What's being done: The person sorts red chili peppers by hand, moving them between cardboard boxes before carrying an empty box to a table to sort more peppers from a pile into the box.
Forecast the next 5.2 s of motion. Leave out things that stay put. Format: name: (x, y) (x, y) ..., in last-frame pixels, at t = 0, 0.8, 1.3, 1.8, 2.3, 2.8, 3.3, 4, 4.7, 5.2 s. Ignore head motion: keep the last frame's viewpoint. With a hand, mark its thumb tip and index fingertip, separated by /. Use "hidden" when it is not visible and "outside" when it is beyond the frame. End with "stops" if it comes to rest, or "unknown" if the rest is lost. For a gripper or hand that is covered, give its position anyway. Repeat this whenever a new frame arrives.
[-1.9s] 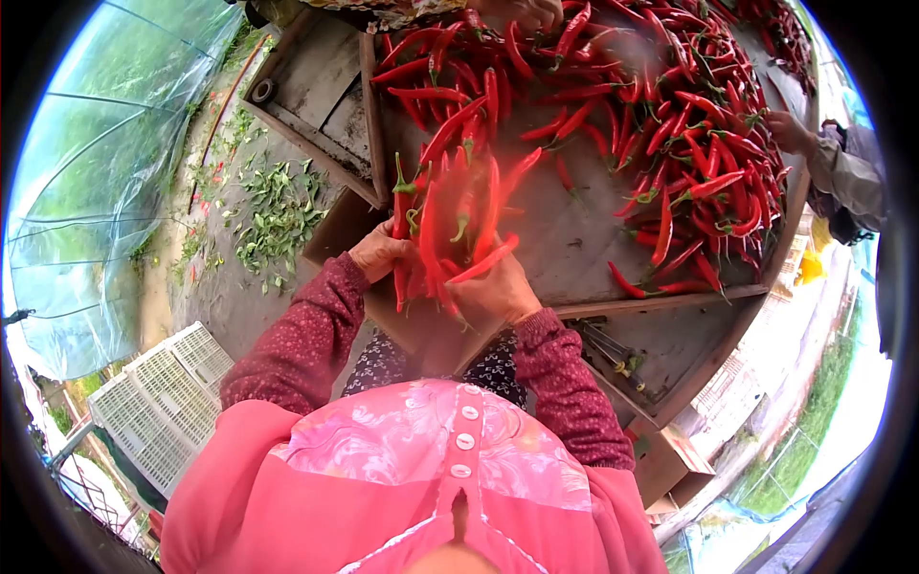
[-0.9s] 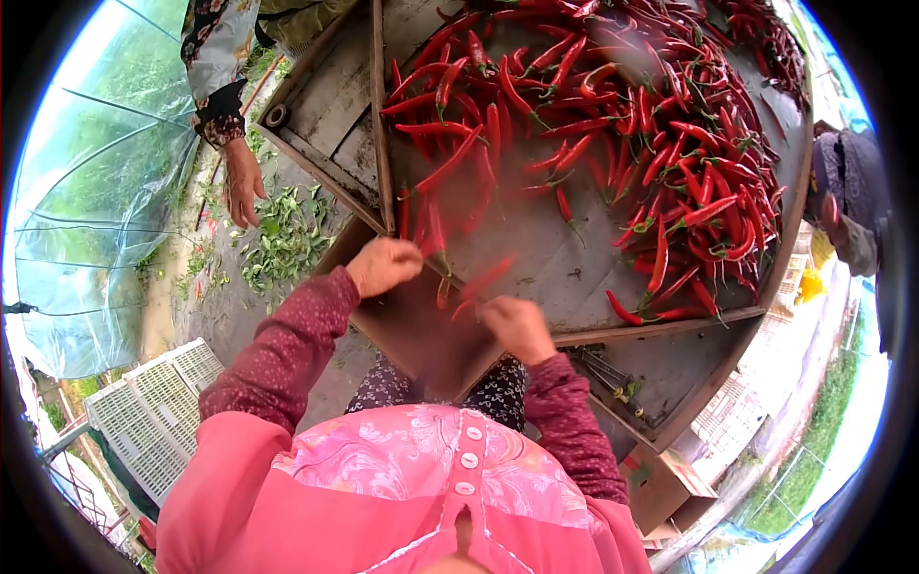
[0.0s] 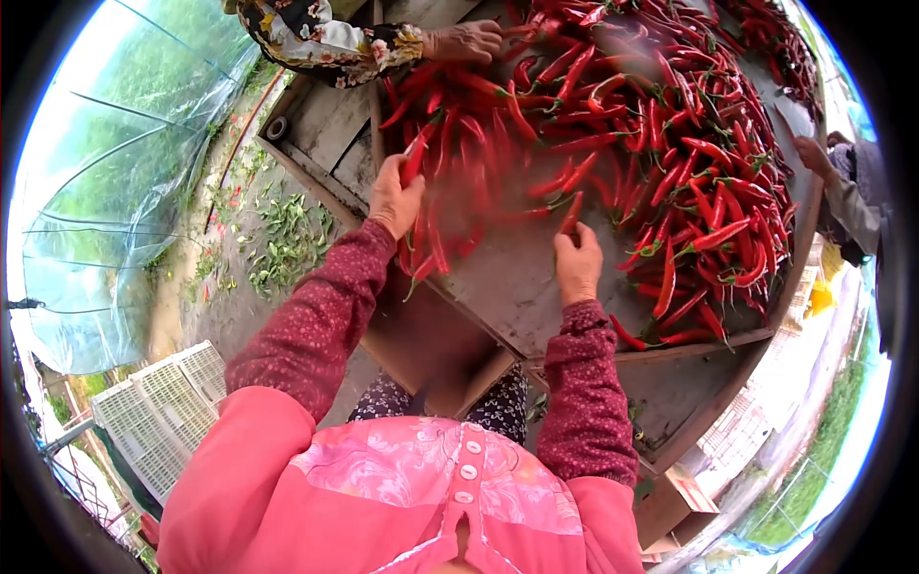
bunch of red chili peppers: (467, 158) (472, 161) (470, 169) (497, 200) (516, 226) (506, 228) (492, 240) hidden hidden hidden
bunch of red chili peppers: hidden hidden hidden hidden hidden hidden hidden (715, 257) (709, 256) (623, 224)
left hand: (420, 176)/(410, 158) (438, 152)/(406, 149) (469, 176)/(436, 148) (494, 211)/(471, 175) (499, 246)/(482, 208) (445, 233)/(430, 206) (483, 229)/(467, 201) (473, 287)/(471, 271) (730, 241)/(765, 207) (583, 223)/(628, 211)
right hand: (561, 234)/(570, 223) (524, 175)/(544, 163) (502, 192)/(507, 172) (546, 198)/(562, 184) (557, 216)/(546, 216) (564, 212)/(575, 206) (495, 244)/(522, 212) (554, 324)/(553, 312) (742, 254)/(762, 251) (626, 260)/(647, 233)

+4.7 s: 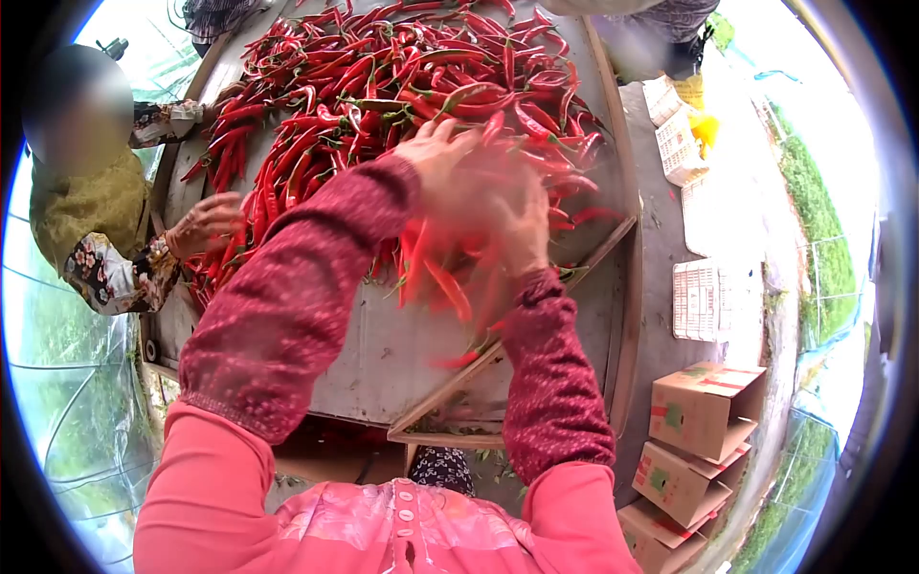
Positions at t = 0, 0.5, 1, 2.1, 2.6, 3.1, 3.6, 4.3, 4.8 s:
bunch of red chili peppers: (462, 230) (358, 276) (379, 297) (341, 343) (326, 355) (330, 365) (315, 394) hidden hidden
left hand: (459, 201)/(480, 134) (336, 297)/(358, 260) (356, 236)/(350, 222) (293, 339)/(302, 316) (260, 369)/(247, 324) (281, 343)/(262, 310) (282, 366)/(280, 326) (307, 459)/(308, 436) (278, 331)/(241, 310)
right hand: (487, 199)/(521, 171) (366, 307)/(363, 274) (526, 232)/(539, 214) (367, 374)/(367, 331) (435, 303)/(441, 278) (411, 313)/(433, 277) (341, 381)/(345, 347) (376, 420)/(373, 405) (513, 314)/(515, 285)

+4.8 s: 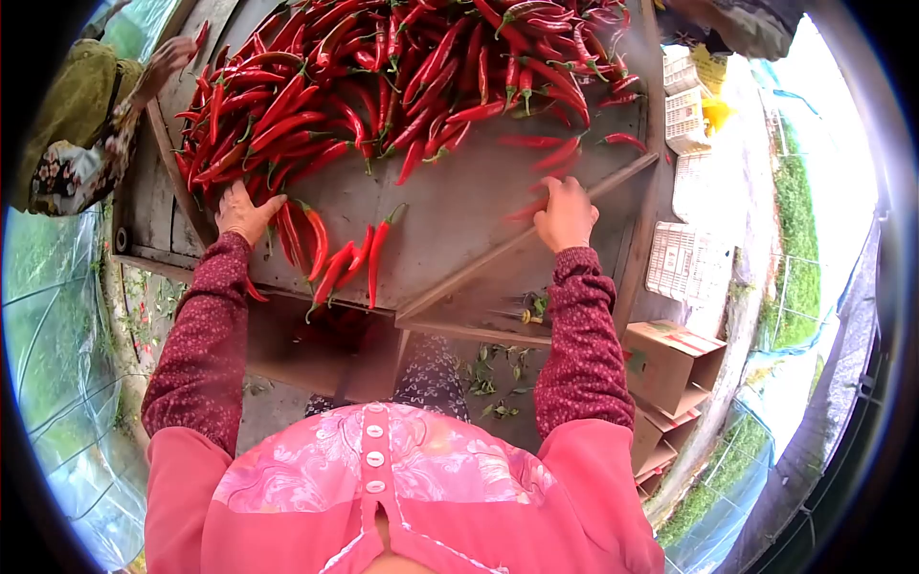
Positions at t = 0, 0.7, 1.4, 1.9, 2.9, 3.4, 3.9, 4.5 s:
bunch of red chili peppers: hidden hidden hidden hidden (267, 159) (275, 152) (279, 207) (292, 290)
red chili pepper: (549, 210) (549, 210) (523, 218) (438, 196) hidden hidden hidden hidden
left hand: (281, 201)/(238, 178) (298, 217)/(276, 198) (257, 264)/(243, 237) (265, 237)/(242, 218) (227, 203)/(207, 172) (254, 171)/(230, 129) (279, 235)/(261, 177) (286, 351)/(293, 317)
right hand: (544, 209)/(549, 183) (483, 155)/(513, 136) (537, 210)/(531, 198) (400, 222)/(423, 199) (338, 174)/(338, 160) (286, 119)/(319, 89) (295, 208)/(295, 165) (325, 349)/(310, 298)

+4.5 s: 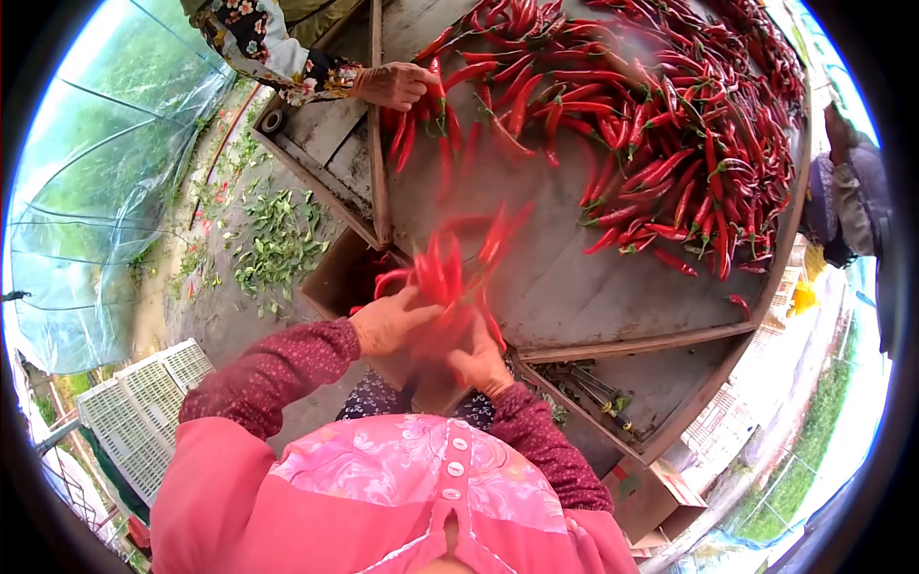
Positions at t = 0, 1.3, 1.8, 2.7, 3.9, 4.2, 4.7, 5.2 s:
bunch of red chili peppers: hidden hidden hidden hidden (601, 224) (585, 239) (533, 215) (518, 219)
left hand: (409, 333)/(440, 309) (454, 279)/(460, 261) (500, 179)/(502, 174) (590, 146)/(587, 134) (585, 267)/(608, 226) (544, 250)/(561, 210) (406, 177)/(395, 156) (447, 158)/(411, 138)
right hand: (452, 353)/(461, 302) (571, 272)/(569, 258) (525, 314)/(522, 303) (701, 259)/(701, 252) (597, 259)/(627, 225) (627, 273)/(632, 249) (622, 222)/(655, 225) (606, 230)/(615, 233)

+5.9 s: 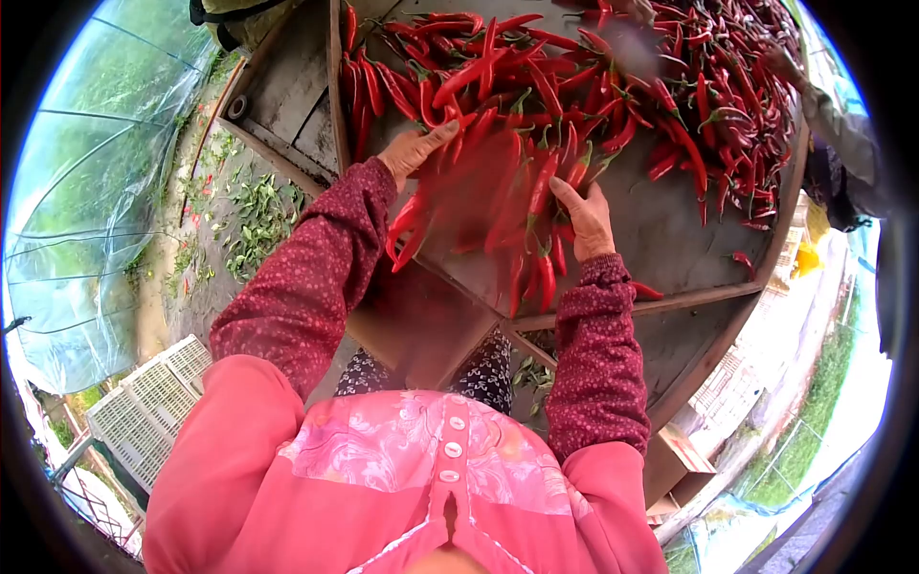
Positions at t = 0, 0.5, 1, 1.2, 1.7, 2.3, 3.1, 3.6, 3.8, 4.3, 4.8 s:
bunch of red chili peppers: (491, 187) (472, 201) (474, 203) (466, 206) (434, 227) hidden hidden hidden hidden hidden hidden
bunch of red chili peppers: hidden hidden hidden hidden hidden (435, 114) (459, 104) (440, 125) (440, 121) (435, 121) (427, 150)
left hand: (454, 125)/(449, 132) (471, 145)/(459, 133) (473, 153)/(455, 126) (464, 156)/(456, 132) (403, 212)/(414, 180) (368, 247)/(370, 242) (405, 101)/(364, 89) (414, 131)/(392, 118) (415, 131)/(393, 117) (412, 132)/(389, 119) (398, 132)/(395, 120)
right hand: (555, 178)/(571, 169) (540, 175)/(550, 162) (528, 173)/(535, 163) (522, 175)/(527, 161) (449, 239)/(467, 204) (424, 337)/(427, 313) (520, 59)/(547, 46) (470, 128)/(474, 110) (494, 42)/(508, 43) (467, 69)/(489, 40) (448, 135)/(466, 116)

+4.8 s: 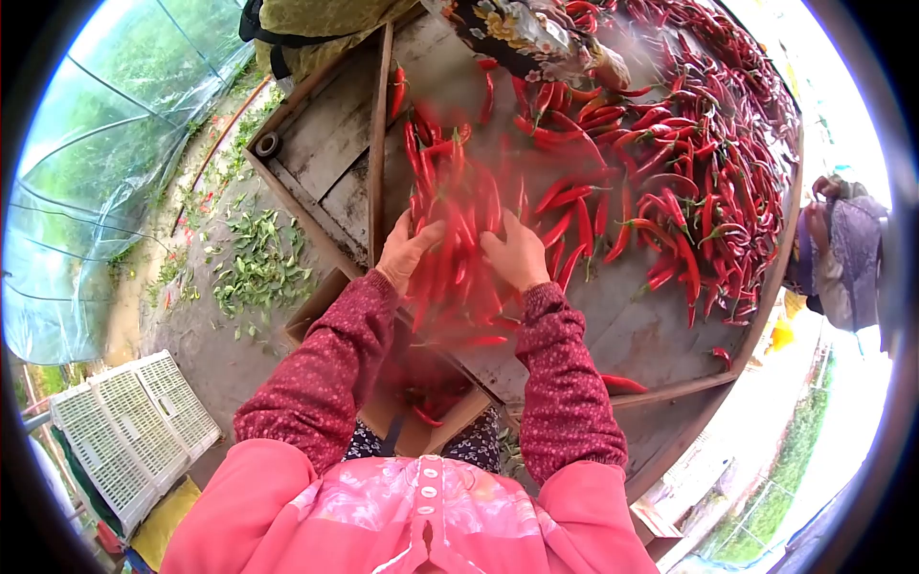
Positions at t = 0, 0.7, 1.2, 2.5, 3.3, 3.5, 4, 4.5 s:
bunch of red chili peppers: (459, 244) (459, 269) (410, 346) hidden hidden hidden hidden hidden
small red chili pepper: hidden hidden hidden (548, 337) (705, 456) hidden hidden hidden
red chili pepper: (622, 383) (622, 383) (622, 383) (622, 383) (622, 383) (622, 383) (622, 383) (627, 341)
red chili pepper: hidden hidden (428, 250) (428, 250) (428, 250) (428, 250) (432, 268) (458, 196)
left hand: (440, 226)/(433, 207) (450, 270)/(439, 225) (388, 388)/(396, 344) (546, 325)/(546, 321) (542, 332)/(538, 331) (551, 339)/(543, 342) (419, 245)/(428, 225) (458, 214)/(453, 201)
right hand: (485, 236)/(501, 217) (475, 277)/(483, 250) (422, 397)/(429, 365) (552, 358)/(536, 347) (697, 462)/(697, 459) (686, 445)/(685, 443) (651, 405)/(659, 389) (622, 351)/(627, 339)

